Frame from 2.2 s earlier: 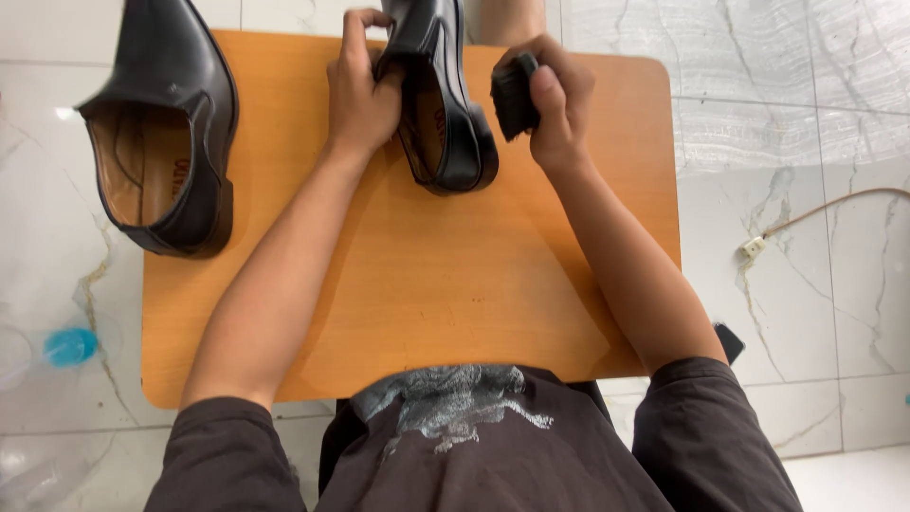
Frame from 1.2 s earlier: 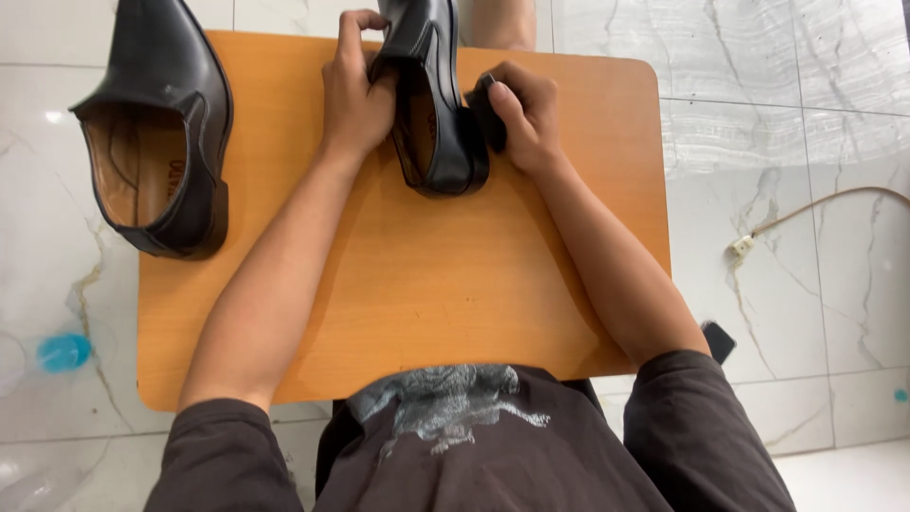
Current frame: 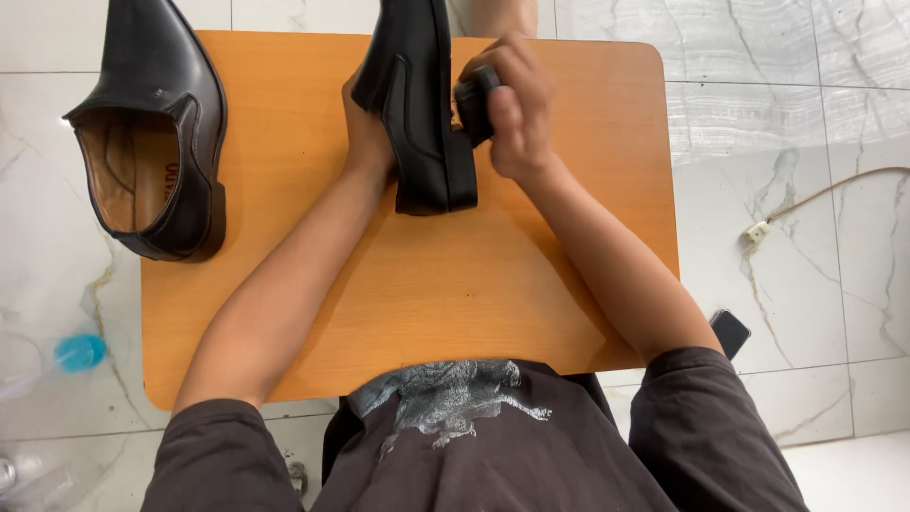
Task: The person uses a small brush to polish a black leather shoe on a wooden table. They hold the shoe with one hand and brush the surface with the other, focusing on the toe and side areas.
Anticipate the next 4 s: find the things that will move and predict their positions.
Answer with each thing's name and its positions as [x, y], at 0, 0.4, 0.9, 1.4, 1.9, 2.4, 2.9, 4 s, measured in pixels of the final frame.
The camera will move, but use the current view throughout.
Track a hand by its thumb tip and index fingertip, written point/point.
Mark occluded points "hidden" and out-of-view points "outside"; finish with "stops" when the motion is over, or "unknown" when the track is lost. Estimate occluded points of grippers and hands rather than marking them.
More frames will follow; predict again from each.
black leather shoe: [414, 85] [413, 96] [416, 94] [443, 105] [449, 105] [451, 102] [448, 94] [442, 86]
small black shoe brush: [476, 105] [471, 106] [467, 102] [502, 80] [516, 51] [517, 63] [518, 62] [498, 63]
left hand: [410, 71]/[420, 79] [406, 71]/[430, 78] [419, 75]/[429, 67] [444, 97]/[451, 69] [443, 96]/[453, 90] [440, 99]/[450, 53] [445, 94]/[451, 45] [429, 89]/[426, 33]
right hand: [511, 98]/[477, 86] [494, 84]/[475, 87] [478, 89]/[471, 80] [520, 65]/[505, 56] [530, 61]/[517, 26] [516, 67]/[518, 25] [520, 68]/[512, 32] [484, 70]/[498, 25]

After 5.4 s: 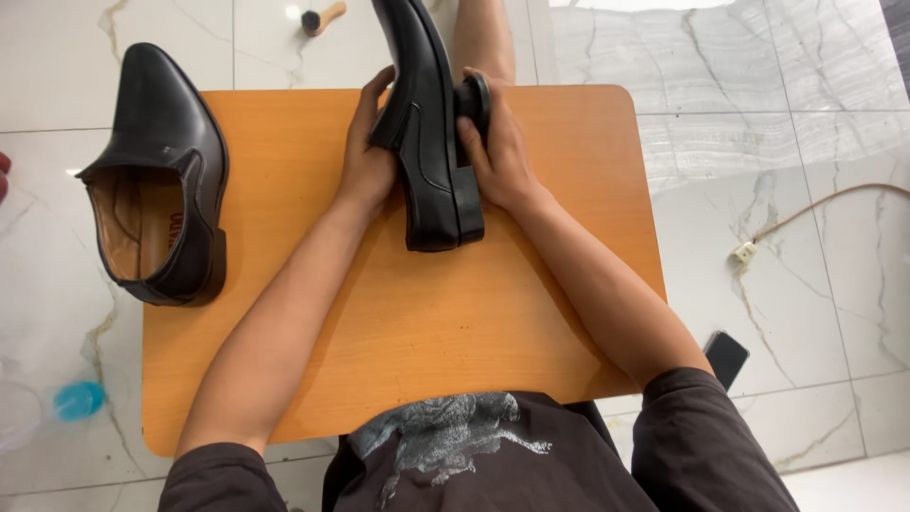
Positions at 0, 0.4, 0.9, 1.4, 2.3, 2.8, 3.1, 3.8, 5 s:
small black shoe brush: [472, 104] [466, 104] [472, 103] [471, 100] [488, 100] [488, 105] [494, 104] [477, 104] [468, 117]
left hand: [402, 122]/[392, 65] [398, 108]/[384, 65] [400, 111]/[389, 62] [404, 109]/[397, 64] [404, 108]/[400, 68] [407, 114]/[402, 70] [411, 111]/[406, 68] [407, 110]/[407, 75] [408, 113]/[399, 76]
right hand: [473, 110]/[485, 61] [457, 119]/[464, 87] [463, 117]/[468, 76] [474, 117]/[499, 70] [473, 110]/[484, 65] [477, 112]/[485, 66] [478, 111]/[491, 67] [472, 119]/[477, 92] [485, 132]/[477, 71]

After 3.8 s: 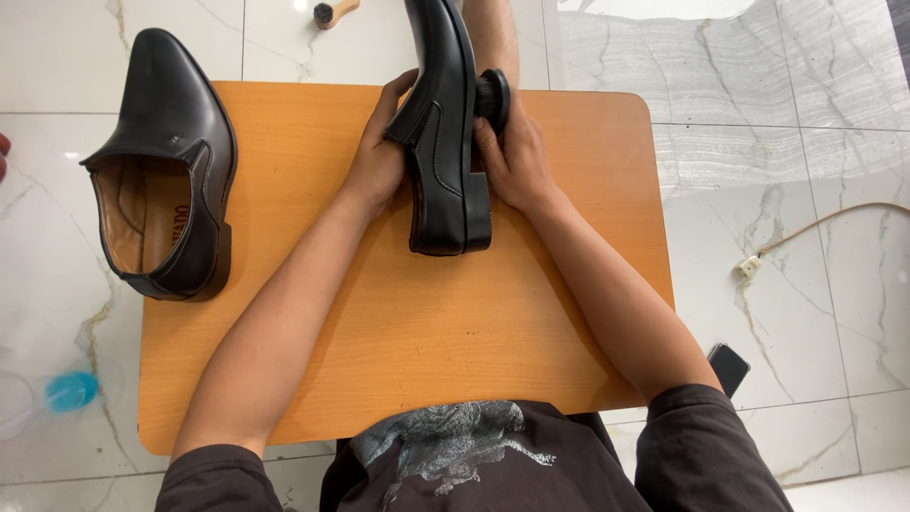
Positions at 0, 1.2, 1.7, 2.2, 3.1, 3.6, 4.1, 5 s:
black leather shoe: [439, 111] [423, 114] [404, 110] [404, 111] [390, 108] [395, 114] [395, 110] [390, 106]
small black shoe brush: [491, 100] [483, 114] [453, 138] [454, 150] [439, 161] [454, 155] [446, 156] [445, 171]
left hand: [419, 103]/[420, 67] [420, 106]/[413, 68] [396, 96]/[413, 88] [411, 97]/[425, 92] [413, 109]/[414, 105] [396, 102]/[406, 103] [399, 99]/[407, 102] [394, 117]/[404, 121]
right hand: [485, 115]/[491, 87] [501, 130]/[494, 66] [464, 153]/[466, 101] [455, 185]/[480, 144] [444, 189]/[461, 149] [437, 168]/[470, 143] [446, 179]/[464, 145] [446, 190]/[459, 152]

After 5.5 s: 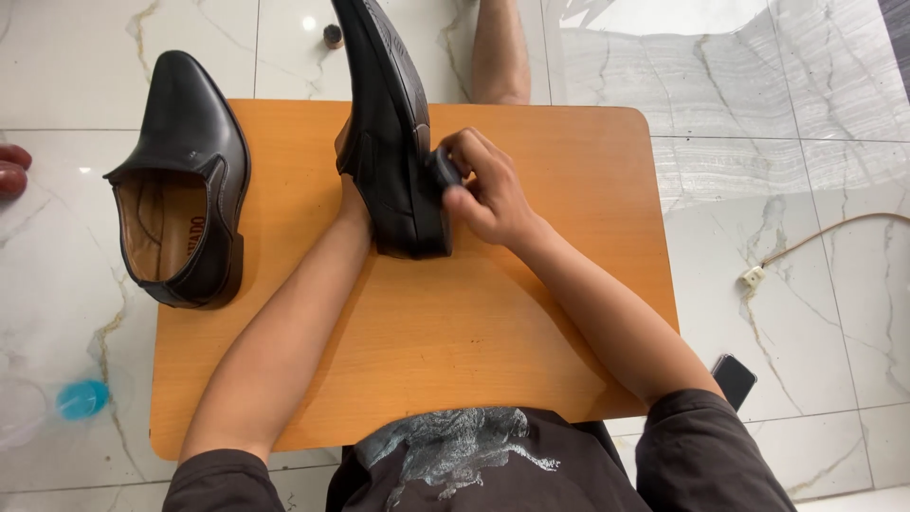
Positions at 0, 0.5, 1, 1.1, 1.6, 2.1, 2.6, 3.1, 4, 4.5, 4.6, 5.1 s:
black leather shoe: [390, 119] [385, 124] [392, 124] [385, 123] [389, 127] [384, 117] [386, 131] [394, 123] [390, 119] [356, 122] [353, 119] [351, 105]
small black shoe brush: [442, 171] [433, 188] [434, 169] [434, 179] [437, 175] [432, 198] [441, 186] [446, 172] [434, 197] [433, 199] [426, 220] [429, 234]
left hand: [370, 195]/[377, 201] [400, 144]/[409, 153] [403, 145]/[409, 153] [402, 144]/[408, 150] [409, 131]/[406, 128] [400, 121]/[401, 121] [391, 116]/[395, 119] [391, 130]/[394, 131] [348, 193]/[351, 188] [365, 197]/[367, 191] [365, 199]/[367, 194] [370, 214]/[370, 207]
right hand: [441, 213]/[470, 178] [425, 205]/[450, 171] [438, 179]/[457, 170] [429, 189]/[450, 165] [432, 192]/[455, 170] [433, 227]/[470, 188] [434, 192]/[454, 169] [438, 198]/[450, 157] [438, 231]/[446, 172] [426, 217]/[451, 180] [415, 262]/[450, 212] [421, 279]/[462, 220]

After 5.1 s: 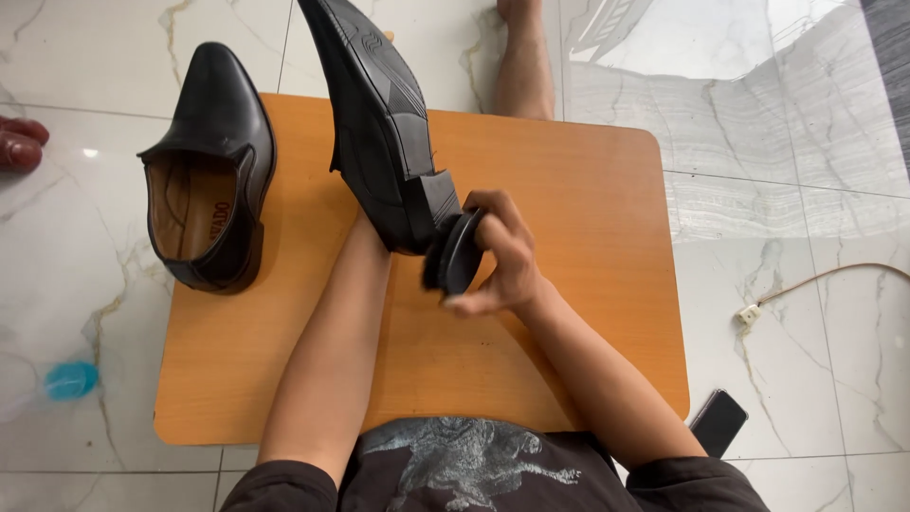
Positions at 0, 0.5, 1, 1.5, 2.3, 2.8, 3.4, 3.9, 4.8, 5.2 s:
black leather shoe: [381, 125] [375, 131] [393, 154] [419, 151] [457, 163] [463, 179] [471, 203] [479, 213] [486, 227] [462, 245]
small black shoe brush: [454, 255] [455, 266] [457, 265] [472, 247] [495, 208] [509, 205] [528, 200] [546, 185] [586, 153] [530, 168]
left hand: [388, 231]/[388, 223] [391, 226]/[391, 218] [429, 188]/[427, 178] [458, 166]/[453, 153] [465, 163]/[476, 162] [476, 166]/[488, 170] [494, 190]/[498, 168] [499, 201]/[505, 177] [484, 229]/[512, 187] [439, 164]/[466, 140]
right hand: [443, 297]/[486, 244] [443, 305]/[487, 248] [452, 300]/[485, 249] [465, 280]/[490, 223] [485, 257]/[514, 208] [506, 251]/[521, 205] [546, 195]/[529, 190] [564, 183]/[541, 178] [604, 161]/[582, 132] [557, 168]/[535, 137]

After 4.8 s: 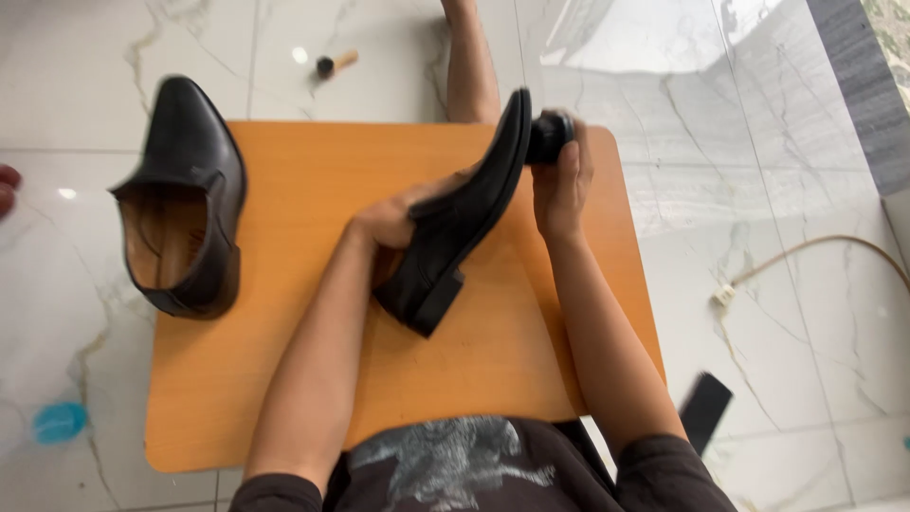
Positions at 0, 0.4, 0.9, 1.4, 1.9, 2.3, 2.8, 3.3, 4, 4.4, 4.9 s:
black leather shoe: [458, 216] [435, 235] [418, 256] [413, 256] [415, 254] [413, 254] [406, 243] stops
small black shoe brush: [550, 138] [495, 155] [481, 166] [469, 155] [474, 160] [473, 160] [461, 162] [449, 172] [449, 180] [445, 182] [446, 171]
left hand: [456, 218]/[481, 176] [404, 155]/[434, 132] [448, 189]/[448, 147] [438, 186]/[444, 142] [439, 187]/[445, 143] [436, 187]/[441, 141] [425, 173]/[433, 137] [407, 162]/[425, 132] [405, 164]/[436, 143] [401, 160]/[435, 138] [404, 158]/[429, 140]
right hand: [566, 145]/[545, 118] [520, 154]/[499, 125] [486, 162]/[494, 141] [484, 159]/[483, 125] [479, 153]/[476, 131] [482, 161]/[479, 134] [468, 163]/[470, 143] [459, 185]/[463, 141] [461, 206]/[454, 143] [454, 220]/[444, 153] [449, 193]/[457, 137]

